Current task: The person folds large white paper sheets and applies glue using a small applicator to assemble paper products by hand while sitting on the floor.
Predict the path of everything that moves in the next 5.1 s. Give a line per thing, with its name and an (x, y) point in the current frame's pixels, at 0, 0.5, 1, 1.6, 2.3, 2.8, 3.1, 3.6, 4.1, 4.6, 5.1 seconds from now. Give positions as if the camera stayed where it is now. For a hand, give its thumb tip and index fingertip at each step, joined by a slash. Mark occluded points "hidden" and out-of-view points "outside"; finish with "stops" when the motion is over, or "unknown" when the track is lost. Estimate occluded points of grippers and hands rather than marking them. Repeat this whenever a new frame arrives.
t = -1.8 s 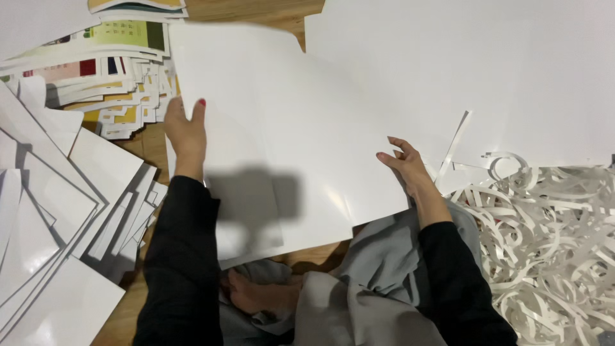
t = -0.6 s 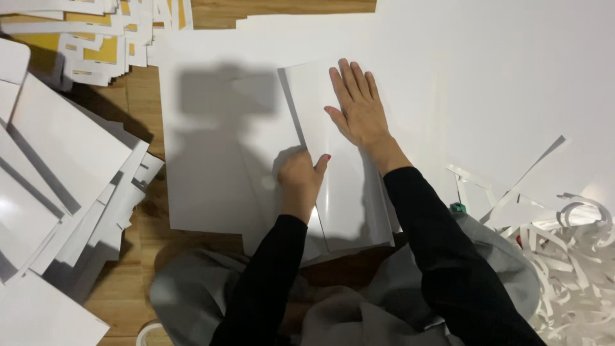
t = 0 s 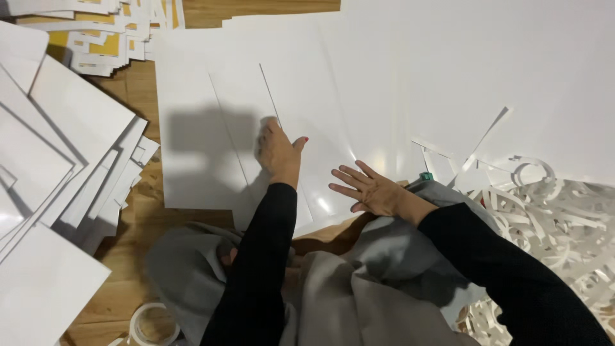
white paper envelope sheet: (296, 144) (293, 152) (302, 143) (304, 165) (294, 164) (297, 162) (293, 161) stops
left hand: (304, 140)/(276, 126) (314, 234)/(301, 172) (257, 215)/(258, 204) (270, 233)/(268, 220) (249, 227)/(250, 223) (255, 229)/(253, 217) (252, 227)/(250, 215) (254, 227)/(252, 217) (255, 229)/(252, 217) (253, 229)/(251, 221) (254, 230)/(253, 224)
right hand: (350, 213)/(331, 186) (339, 221)/(340, 176) (333, 203)/(327, 197) (253, 269)/(251, 252) (248, 254)/(243, 247) (248, 250)/(241, 239) (246, 249)/(239, 239) (248, 243)/(247, 238) (247, 246)/(246, 242) (249, 239)/(251, 236) (245, 250)/(245, 242)

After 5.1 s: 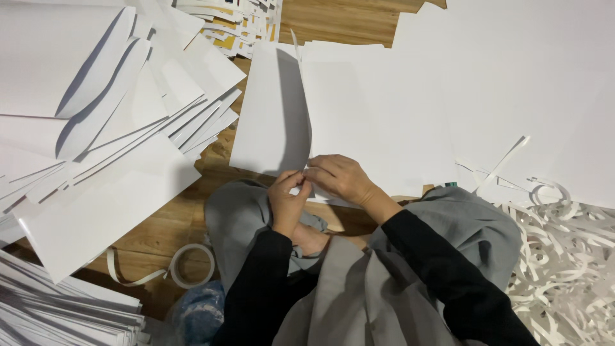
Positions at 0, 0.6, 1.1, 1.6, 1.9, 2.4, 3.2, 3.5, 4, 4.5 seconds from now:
white paper envelope sheet: (354, 121) (353, 120) (353, 117) (351, 123) (353, 125) (351, 122) (369, 125) (355, 122) (360, 110) (357, 90)
long twisted tape backing strip: hidden hidden hidden hidden hidden hidden hidden (531, 130) (465, 113) (465, 113)
left hand: (308, 182)/(309, 176) (306, 180)/(307, 179) (303, 178)/(302, 177) (302, 182)/(303, 175) (303, 184)/(305, 180) (306, 187)/(307, 180) (275, 174)/(274, 174) (275, 170)/(274, 171) (294, 159)/(292, 144) (319, 110)/(307, 106)
right hand: (309, 177)/(309, 173) (312, 168)/(313, 170) (320, 139)/(321, 142) (311, 187)/(301, 180) (308, 178)/(307, 175) (302, 185)/(307, 180) unknown

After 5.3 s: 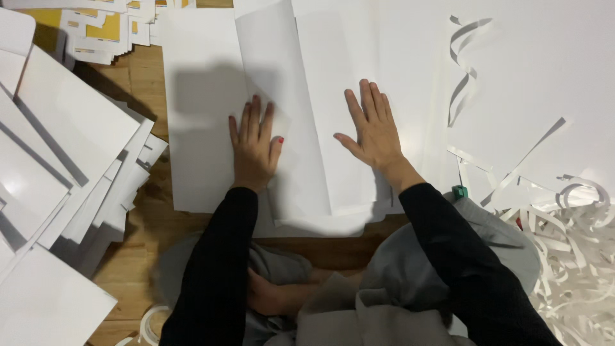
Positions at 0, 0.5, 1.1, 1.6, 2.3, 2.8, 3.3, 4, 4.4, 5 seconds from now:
white paper envelope sheet: (315, 111) (326, 99) (326, 92) (316, 120) (309, 89) (327, 109) (332, 120) (331, 134) (326, 120) (320, 97)
small green stapler: (459, 193) (459, 193) (459, 193) (459, 193) (459, 193) (459, 193) (459, 193) (465, 185) (368, 183) (320, 26)
left hand: (280, 137)/(272, 105) (318, 134)/(303, 85) (327, 90)/(330, 58) (327, 214)/(308, 149) (329, 195)/(304, 131) (325, 206)/(312, 139) (322, 208)/(307, 167) (299, 209)/(293, 183) (323, 200)/(318, 161) (321, 201)/(303, 139)
right hand: (336, 132)/(349, 90) (335, 135)/(348, 90) (336, 132)/(350, 89) (332, 168)/(340, 124) (331, 26)/outside (326, 177)/(313, 145) (354, 247)/(352, 239) (468, 192)/(469, 187) (378, 195)/(375, 178) (333, 34)/(326, 21)

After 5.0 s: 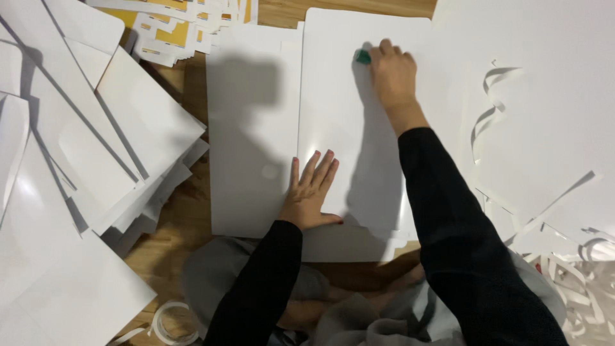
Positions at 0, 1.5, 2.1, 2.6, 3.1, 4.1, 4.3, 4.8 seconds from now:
white paper envelope sheet: (357, 125) (361, 155) (358, 141) (358, 139) (359, 147) (359, 144) (363, 143) (353, 141)
small green stapler: (365, 58) (458, 245) stops
short curled tape backing strip: hidden hidden (370, 226) (370, 226) (372, 229) outside stops
left hand: (343, 224)/(337, 162) (318, 229)/(322, 195) (311, 223)/(321, 192) (310, 222)/(320, 191) (311, 226)/(321, 193) (313, 220)/(321, 187) (327, 226)/(344, 203) (348, 239)/(339, 219)
right hand: (376, 66)/(372, 54) (394, 230)/(391, 220) (315, 238)/(314, 230) (319, 229)/(315, 218) (316, 243)/(318, 237) unknown

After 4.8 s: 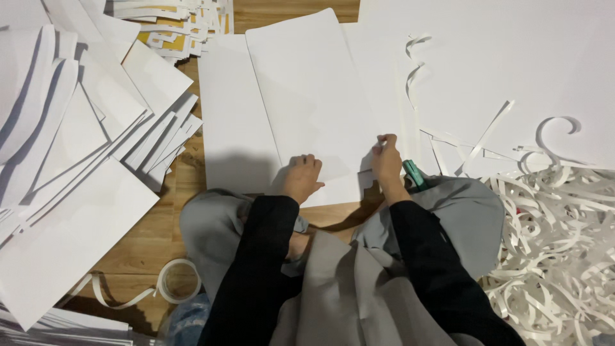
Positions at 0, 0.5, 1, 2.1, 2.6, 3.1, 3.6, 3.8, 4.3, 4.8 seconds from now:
white paper envelope sheet: (311, 98) (311, 97) (307, 96) (311, 96) (309, 95) (309, 91) (312, 106) (317, 111) (396, 92) (346, 183)
small green stapler: (414, 175) (414, 175) (414, 175) (407, 171) (291, 180) (400, 147) (419, 168) stops
left hand: (323, 185)/(312, 167) (314, 177)/(312, 169) (304, 176)/(299, 157) (291, 182)/(281, 180) (283, 178)/(277, 178) (284, 179)/(275, 177) (281, 164)/(261, 156) (281, 164)/(265, 150) (331, 254)/(279, 181) (285, 262)/(275, 246)
right hand: (375, 150)/(380, 143) (341, 173)/(343, 163) (349, 167)/(358, 151) (412, 174)/(417, 173) (307, 180)/(304, 172) (399, 151)/(405, 146) (360, 162)/(367, 160) (362, 160)/(362, 162) (378, 192)/(382, 180) (383, 228)/(394, 205)

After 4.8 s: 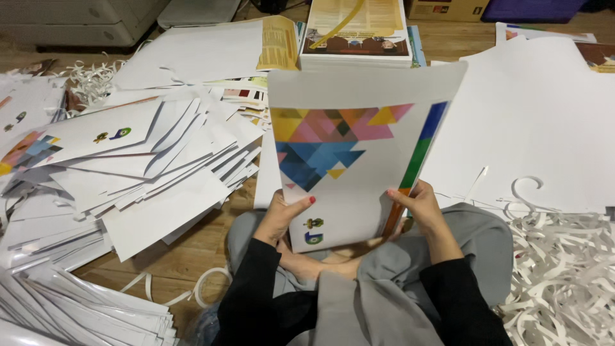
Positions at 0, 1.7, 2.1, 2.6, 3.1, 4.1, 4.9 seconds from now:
white paper envelope sheet: hidden (326, 180) (325, 180) (322, 183) (339, 168) (377, 132) (349, 183)
left hand: (319, 197)/(313, 192) (222, 161)/(214, 124) (332, 214)/(328, 193) (337, 229)/(334, 200) (300, 179)/(269, 164) (293, 146)/(291, 144) (288, 168)/(283, 163)
right hand: (382, 194)/(389, 182) (387, 188)/(407, 190) (378, 192)/(397, 196) (380, 190)/(388, 196) (421, 183)/(420, 173) (460, 176)/(474, 185) (421, 177)/(430, 171)

